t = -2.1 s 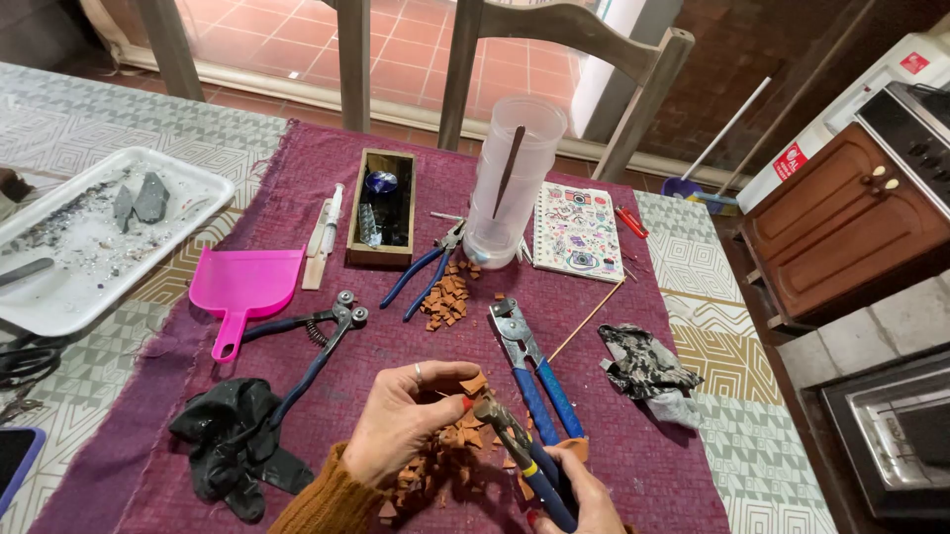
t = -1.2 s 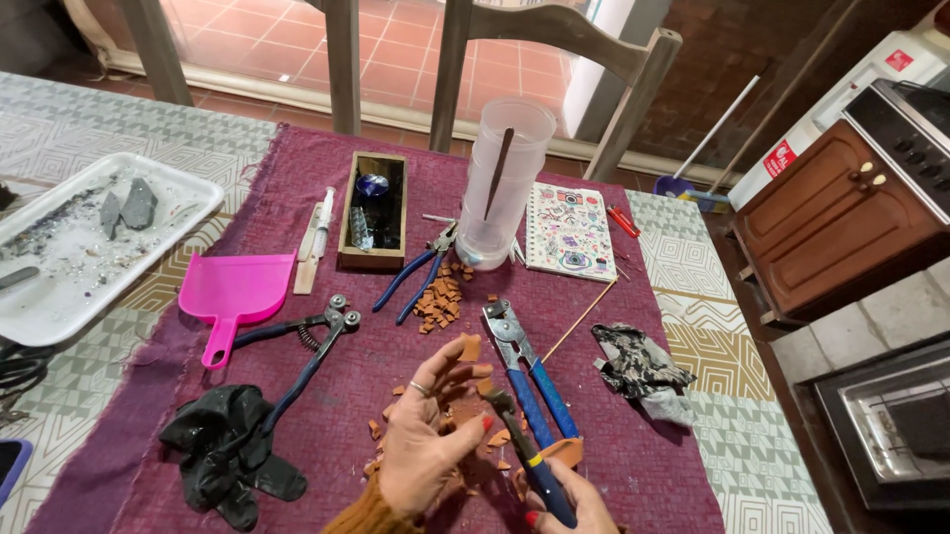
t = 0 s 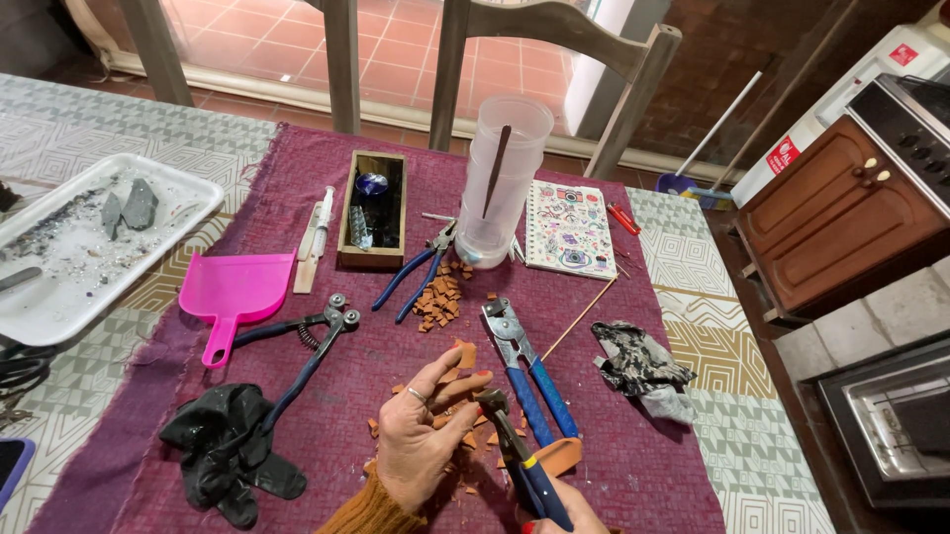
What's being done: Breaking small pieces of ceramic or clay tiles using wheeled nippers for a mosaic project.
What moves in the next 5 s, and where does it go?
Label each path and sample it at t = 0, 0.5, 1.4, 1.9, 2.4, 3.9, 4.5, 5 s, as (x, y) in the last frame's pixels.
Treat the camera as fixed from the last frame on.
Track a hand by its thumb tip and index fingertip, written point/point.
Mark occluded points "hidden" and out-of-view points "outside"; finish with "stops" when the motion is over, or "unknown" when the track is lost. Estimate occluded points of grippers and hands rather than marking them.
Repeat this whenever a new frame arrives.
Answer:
nippers with navy and yellow handles: (524, 457) (523, 455) (536, 439) (534, 450) (533, 454) (533, 459) (525, 459) (523, 458)
oblong terracotta tile shard: (466, 355) (466, 354) (445, 387) stops
left hand: (475, 408)/(460, 348) (476, 402)/(461, 345) (442, 318)/(440, 299) (463, 392)/(462, 355) (474, 398)/(480, 379) (485, 414)/(488, 373) (475, 415)/(484, 383) (472, 412)/(483, 380)
right hand: (536, 527)/(513, 471) (529, 522)/(513, 475) (536, 504)/(522, 460) (538, 498)/(544, 447) (535, 512)/(535, 454) (535, 519)/(519, 475) stops

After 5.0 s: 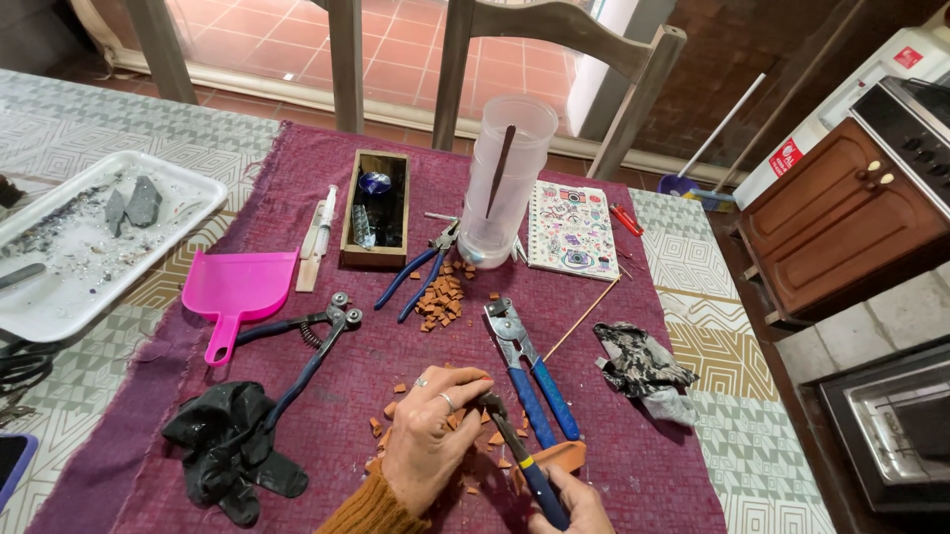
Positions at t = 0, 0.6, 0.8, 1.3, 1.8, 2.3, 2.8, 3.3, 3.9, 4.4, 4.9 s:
nippers with navy and yellow handles: (524, 458) (534, 448) (535, 448) (535, 448) (537, 447) (564, 431) (563, 429) (554, 433) (530, 451) stops
oblong terracotta tile shard: (447, 388) (447, 388) (447, 388) (447, 388) (447, 388) (447, 388) (448, 378) (468, 383) (475, 392) stops
left hand: (474, 413)/(485, 381) (454, 378)/(468, 365) (456, 381)/(471, 373) (433, 371)/(456, 361) (469, 405)/(467, 353) (452, 304)/(456, 272) (447, 377)/(436, 371) (456, 375)/(458, 370) (474, 400)/(476, 374) (473, 405)/(483, 391) (469, 405)/(479, 391)
right hand: (535, 514)/(524, 481) (542, 510)/(533, 472) (542, 509)/(531, 468) (539, 508)/(532, 467) (542, 509)/(532, 468) (555, 497)/(549, 453) (552, 497)/(546, 460) (548, 500)/(543, 454) (538, 514)/(534, 458) (542, 512)/(533, 466) (541, 510)/(532, 471)

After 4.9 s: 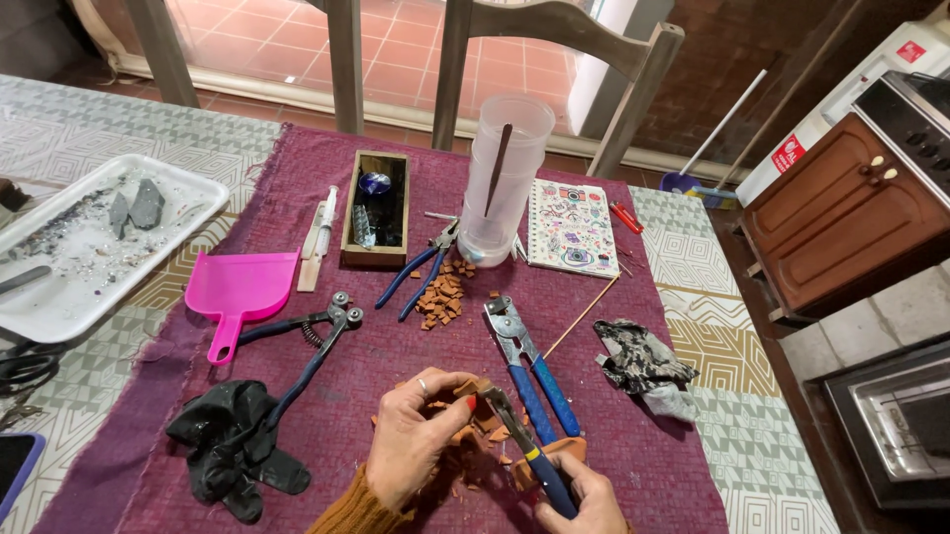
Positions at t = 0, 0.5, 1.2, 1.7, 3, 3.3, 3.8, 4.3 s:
left hand: (469, 401)/(479, 388) (459, 389)/(464, 375) (461, 394)/(465, 372) (456, 393)/(466, 379) (463, 399)/(468, 370) (470, 407)/(473, 379) (473, 406)/(478, 383) (474, 407)/(479, 384)
right hand: (542, 507)/(533, 468) (548, 501)/(543, 460) (542, 503)/(538, 456) (542, 515)/(539, 449) (545, 502)/(541, 456) (543, 508)/(534, 448) (543, 508)/(539, 453) (543, 509)/(536, 458)

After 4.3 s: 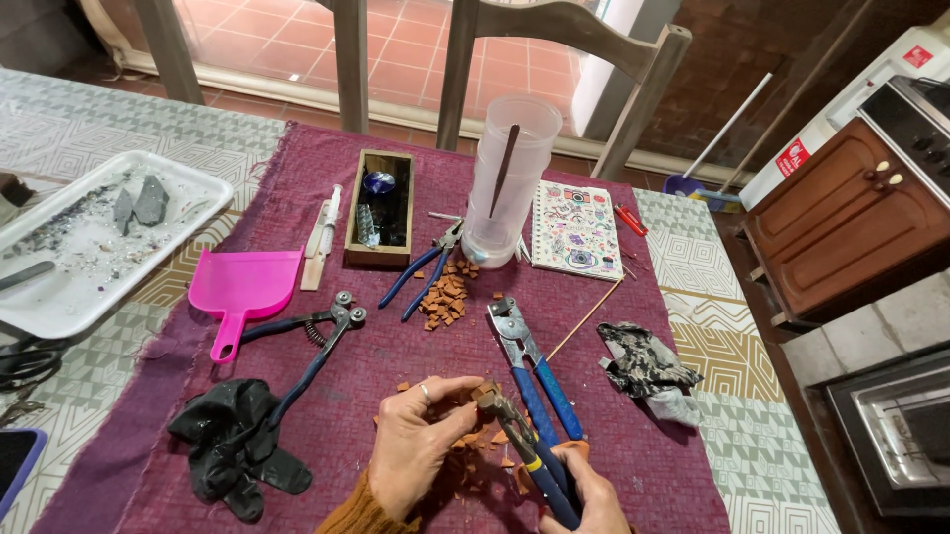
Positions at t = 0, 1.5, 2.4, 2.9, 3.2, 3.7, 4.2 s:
nippers with navy and yellow handles: (534, 455) (562, 433) (546, 450) (542, 451) (538, 450) (546, 446) (547, 449)
left hand: (478, 407)/(483, 384) (478, 375)/(479, 365) (485, 396)/(485, 378) (487, 401)/(488, 377) (487, 401)/(484, 372) (475, 386)/(484, 375) (468, 387)/(475, 375)

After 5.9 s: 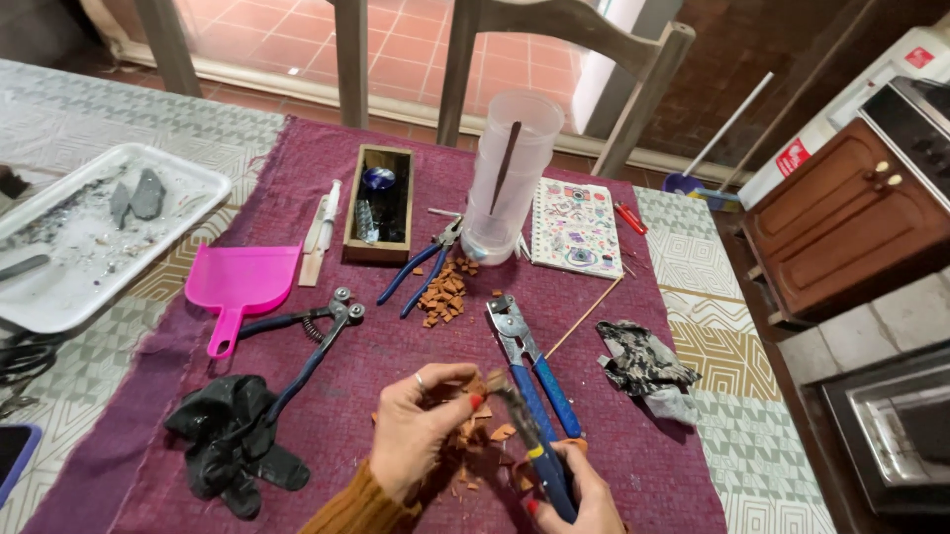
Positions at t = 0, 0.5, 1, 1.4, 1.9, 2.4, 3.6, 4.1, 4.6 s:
nippers with navy and yellow handles: (534, 446) (538, 443) (531, 453) (528, 458) (526, 453) (526, 455) (527, 445) (537, 433) (544, 430)
left hand: (476, 403)/(477, 380) (463, 391)/(455, 356) (452, 379)/(454, 367) (458, 393)/(467, 380) (456, 390)/(461, 374) (466, 396)/(470, 382) (456, 379)/(473, 381) (437, 291)/(443, 287) (438, 356)/(445, 335)

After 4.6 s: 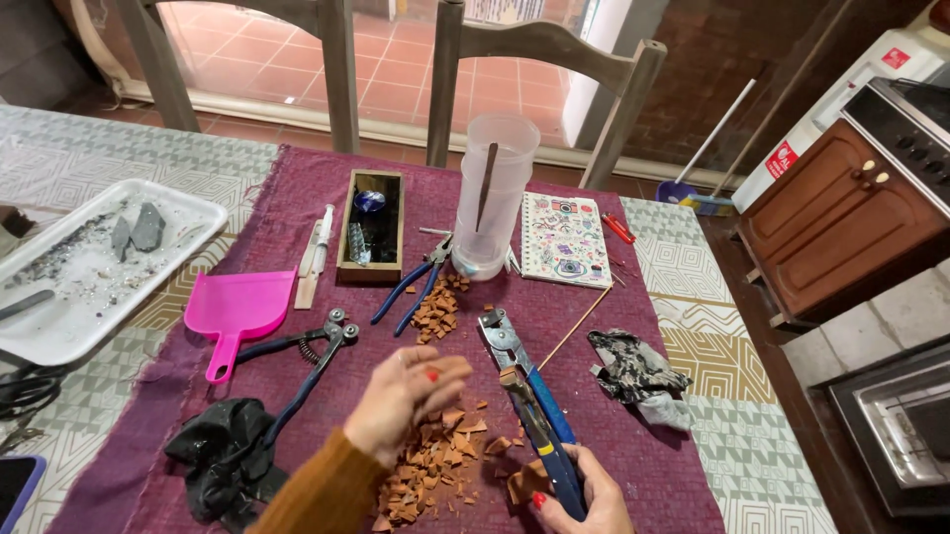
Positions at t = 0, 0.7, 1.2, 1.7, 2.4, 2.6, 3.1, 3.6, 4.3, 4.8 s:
nippers with navy and yellow handles: (545, 444) (529, 462) (526, 466) (528, 466) (588, 436) (592, 437) (580, 442) (569, 443) (536, 468) (523, 485)
left hand: (435, 370)/(442, 350) (463, 415)/(468, 392) (463, 416)/(472, 400) (465, 417)/(472, 400) (423, 312)/(424, 283) (432, 391)/(446, 384) (427, 462)/(435, 449) (423, 452)/(431, 441) (439, 417)/(452, 404) (444, 425)/(450, 416)
right hand: (540, 500)/(550, 457) (537, 515)/(536, 459) (538, 519)/(534, 461) (538, 518)/(535, 469) (569, 495)/(573, 456) (570, 497)/(574, 457) (564, 500)/(569, 457) (555, 504)/(563, 457) (546, 523)/(545, 458) outside/(531, 470)

